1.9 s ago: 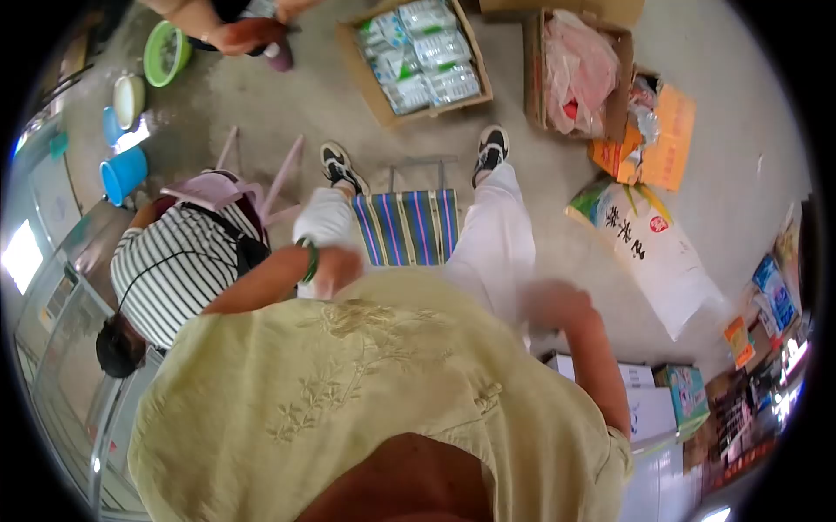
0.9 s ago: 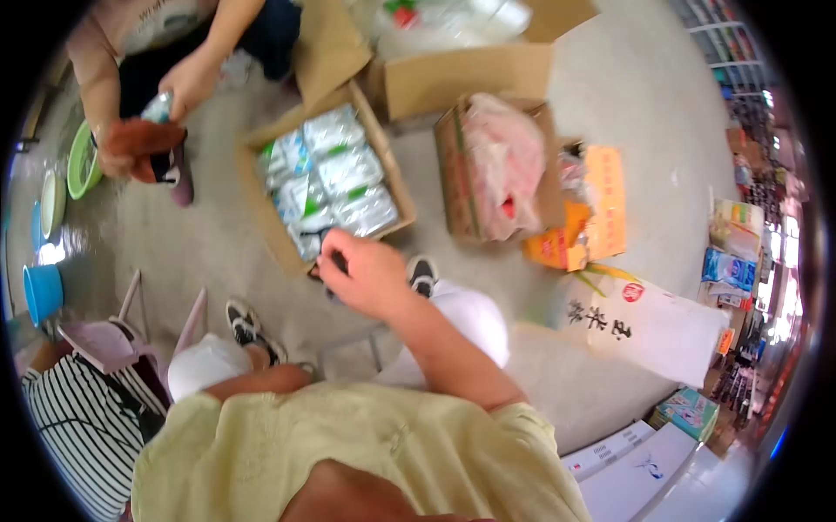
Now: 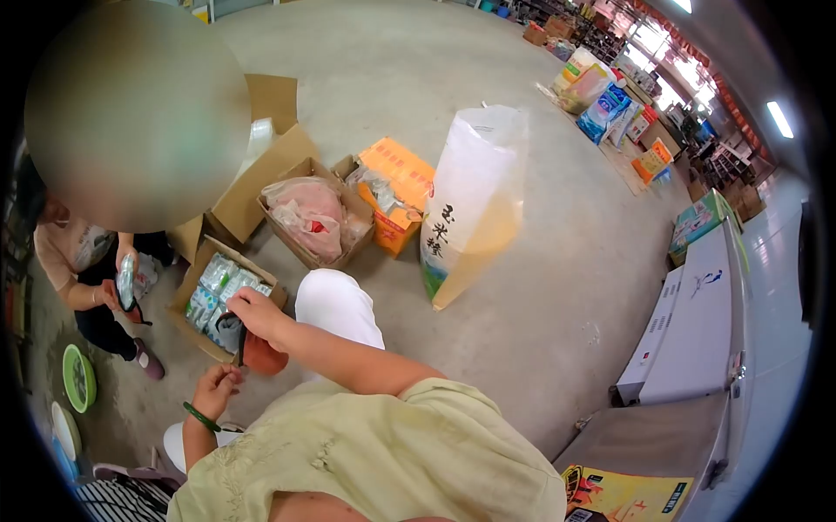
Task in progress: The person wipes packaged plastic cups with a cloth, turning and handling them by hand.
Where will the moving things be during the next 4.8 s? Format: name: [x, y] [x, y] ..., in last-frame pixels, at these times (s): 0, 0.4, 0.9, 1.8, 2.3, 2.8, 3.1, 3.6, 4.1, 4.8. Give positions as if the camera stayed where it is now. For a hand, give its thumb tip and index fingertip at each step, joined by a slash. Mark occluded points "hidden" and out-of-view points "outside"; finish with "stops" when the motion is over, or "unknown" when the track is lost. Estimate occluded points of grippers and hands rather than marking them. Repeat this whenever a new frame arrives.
orange and gray cleaning cloth: [252, 346] [231, 366] [225, 402] [196, 423] [191, 433] [187, 442] [186, 449] [193, 448] [185, 439] [184, 459]
left hand: [232, 376]/[236, 372] [249, 382]/[232, 359] [216, 419]/[216, 407] [176, 415]/[183, 401] [160, 429]/[174, 413] [151, 436]/[162, 425] [153, 440]/[174, 428] [170, 440]/[188, 432] [184, 422]/[214, 429] [149, 449]/[159, 435]
right hand: [228, 302]/[229, 307] [214, 350]/[210, 338] [215, 361]/[213, 352] [148, 422]/[140, 418] [123, 419]/[89, 395] unknown

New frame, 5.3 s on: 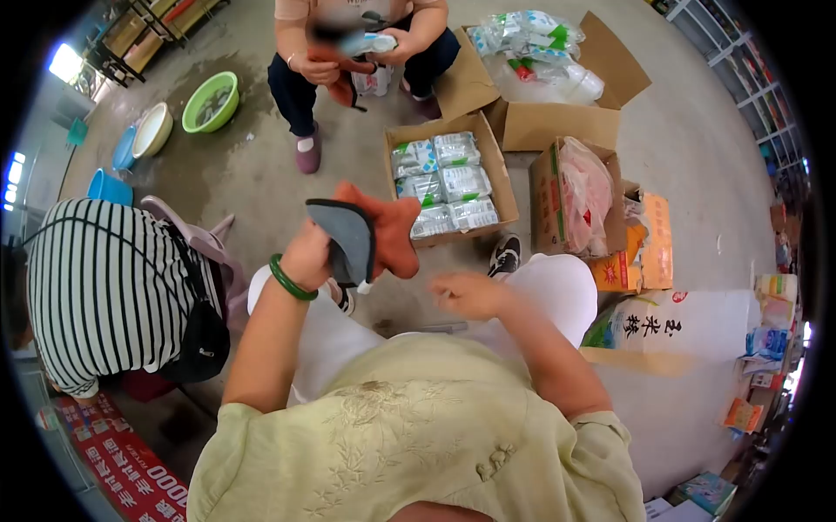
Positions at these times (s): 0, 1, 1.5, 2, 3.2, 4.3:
orange and gray cleaning cloth: [366, 235] [399, 214] [385, 229] [339, 185] [477, 163] [460, 178]
plastic-wrapped pack of clear cups: [473, 214] [473, 214] [470, 205] [424, 199] [531, 154] [503, 144]
left hand: [336, 201]/[371, 201] [393, 221]/[401, 226] [381, 230]/[389, 237] [332, 165]/[356, 171] [484, 187]/[484, 160] [466, 201]/[459, 193]
right hand: [443, 298]/[436, 286] [477, 226]/[484, 218] [442, 221]/[453, 215] [433, 193]/[438, 198] [513, 157]/[489, 148] [498, 164]/[489, 144]

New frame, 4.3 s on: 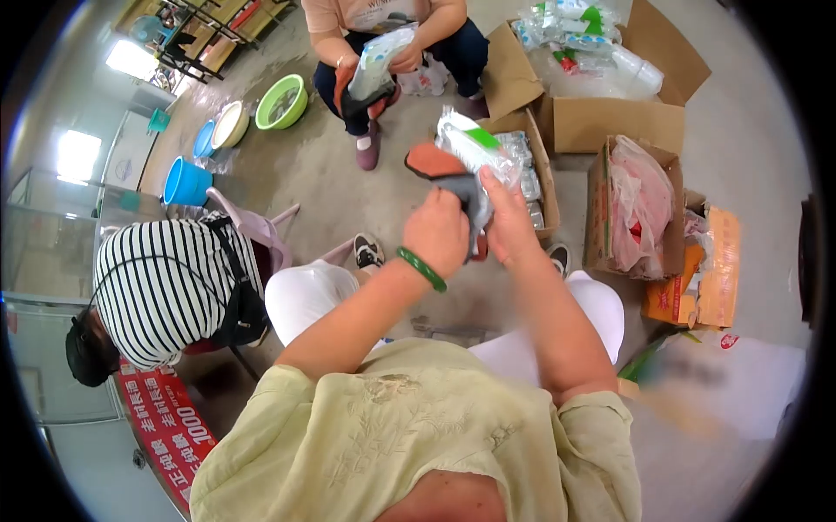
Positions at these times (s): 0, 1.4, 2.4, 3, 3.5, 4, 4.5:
orange and gray cleaning cloth: [451, 187] [377, 251] [440, 272] [421, 254] [368, 238] [383, 200] [383, 221]
plastic-wrapped pack of clear cups: [475, 149] [457, 194] [474, 200] [447, 198] [455, 196] [433, 236] [443, 220]
left hand: [457, 212]/[451, 202] [374, 202]/[386, 209] [419, 289]/[440, 271] [445, 284]/[465, 264] [364, 247]/[373, 220] [379, 186]/[376, 180] [379, 185]/[378, 181]
right hand: [485, 170]/[490, 147] [502, 203]/[484, 172] [520, 181]/[480, 170] [499, 190]/[457, 188] [473, 209]/[474, 170] [447, 251]/[442, 202] [474, 205]/[445, 191]

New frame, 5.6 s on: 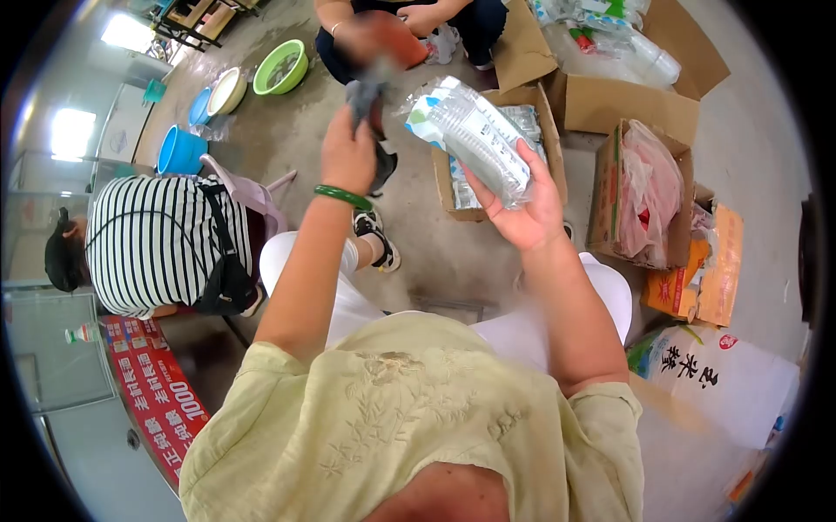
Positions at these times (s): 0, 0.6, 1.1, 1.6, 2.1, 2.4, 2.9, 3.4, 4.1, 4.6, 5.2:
orange and gray cleaning cloth: [370, 128] [389, 183] [428, 169] [327, 143] [453, 99] [472, 181] [370, 150] [406, 126] [458, 193] [398, 102] [454, 185]
plastic-wrapped pack of clear cups: [470, 140] [436, 143] [474, 170] [499, 139] [488, 163] [500, 138] [455, 161] [439, 156] [500, 133] [483, 164] [471, 132]
left hand: [373, 121]/[368, 102] [387, 140]/[399, 146] [425, 133]/[436, 138] [288, 117]/[312, 97] [443, 137]/[440, 104] [451, 220]/[456, 188] [367, 150]/[359, 116] [424, 172]/[416, 130] [447, 230]/[458, 199] [412, 126]/[403, 82] [480, 228]/[489, 199]
right hand: [522, 141]/[490, 127] [489, 144]/[474, 133] [484, 130]/[458, 124] [568, 112]/[468, 94] [523, 134]/[481, 123] [540, 122]/[488, 105] [482, 129]/[452, 125] [466, 137]/[437, 138] [530, 106]/[500, 97] [500, 116]/[476, 116] [518, 127]/[485, 120]

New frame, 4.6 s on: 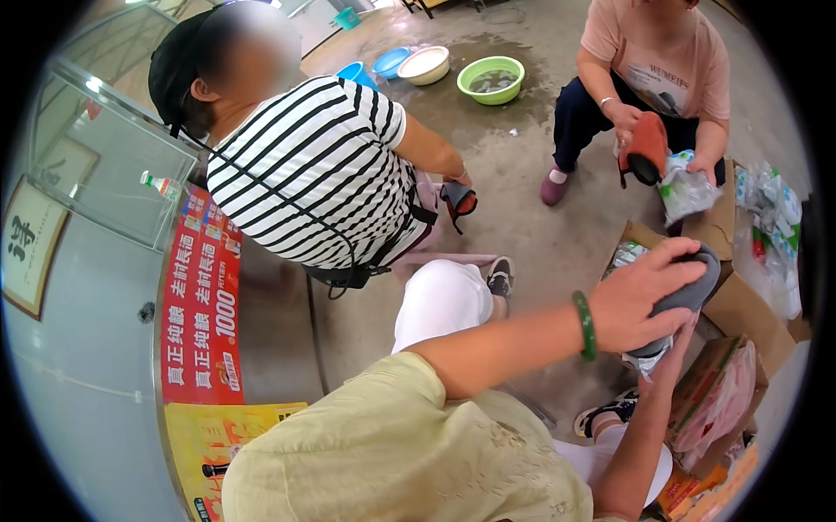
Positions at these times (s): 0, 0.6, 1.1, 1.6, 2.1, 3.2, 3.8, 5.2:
orange and gray cleaning cloth: [679, 294] [647, 364] [642, 363] [565, 297] [663, 291] [633, 333] [593, 371] [661, 350]
plastic-wrapped pack of clear cups: [660, 342] [670, 312] [670, 317] [676, 335] [643, 351] [692, 327] [673, 319] [688, 320]
left hand: [675, 321]/[694, 284] [640, 406]/[663, 395] [618, 406]/[640, 404] [572, 271]/[579, 252] [629, 322]/[661, 293] [609, 345]/[632, 331] [634, 342]/[637, 347] [638, 367]/[667, 351]
right hand: [698, 319]/[678, 297] [702, 337]/[684, 310] [702, 329]/[672, 297] [709, 347]/[689, 315] [661, 339]/[643, 319] [723, 324]/[707, 297] [708, 321]/[690, 290] [681, 341]/[683, 320]

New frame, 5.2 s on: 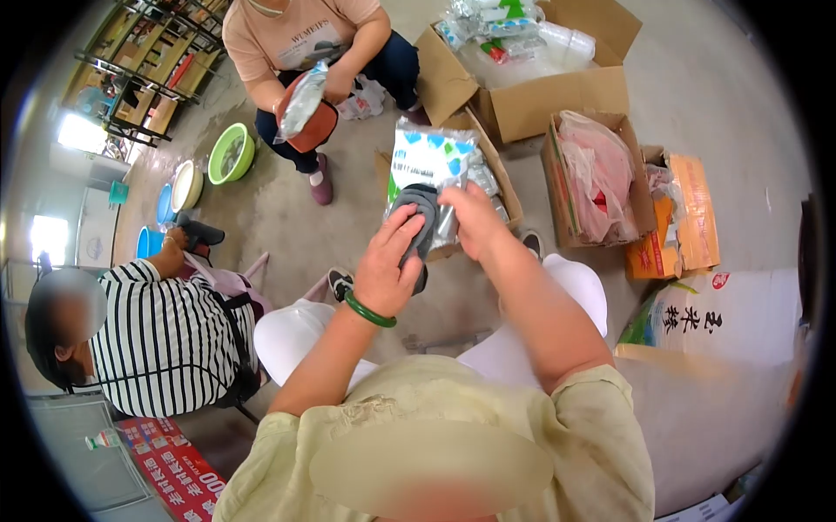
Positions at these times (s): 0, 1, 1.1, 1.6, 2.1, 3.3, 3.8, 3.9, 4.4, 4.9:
orange and gray cleaning cloth: [415, 224] [437, 278] [417, 280] [396, 299] [379, 296] [372, 268] [382, 245] [374, 233] [397, 192] [388, 282]
plastic-wrapped pack of clear cups: [431, 176] [507, 125] [512, 125] [505, 130] [510, 131] [480, 135] [446, 146] [440, 154] [426, 181] [437, 148]
left hand: [413, 255]/[420, 219] [431, 272]/[440, 246] [413, 273]/[420, 247] [382, 289]/[387, 264] [366, 281]/[373, 262] [376, 253]/[383, 244] [375, 227]/[385, 221] [363, 215]/[373, 207] [407, 228]/[403, 193] [375, 265]/[379, 247]
right hand: [441, 195]/[433, 180] [500, 145]/[486, 135] [505, 147]/[491, 138] [491, 155]/[490, 146] [503, 149]/[496, 145] [486, 150]/[485, 149] [454, 159]/[449, 154] [450, 159]/[444, 156] [441, 182]/[425, 177] [444, 177]/[438, 150]

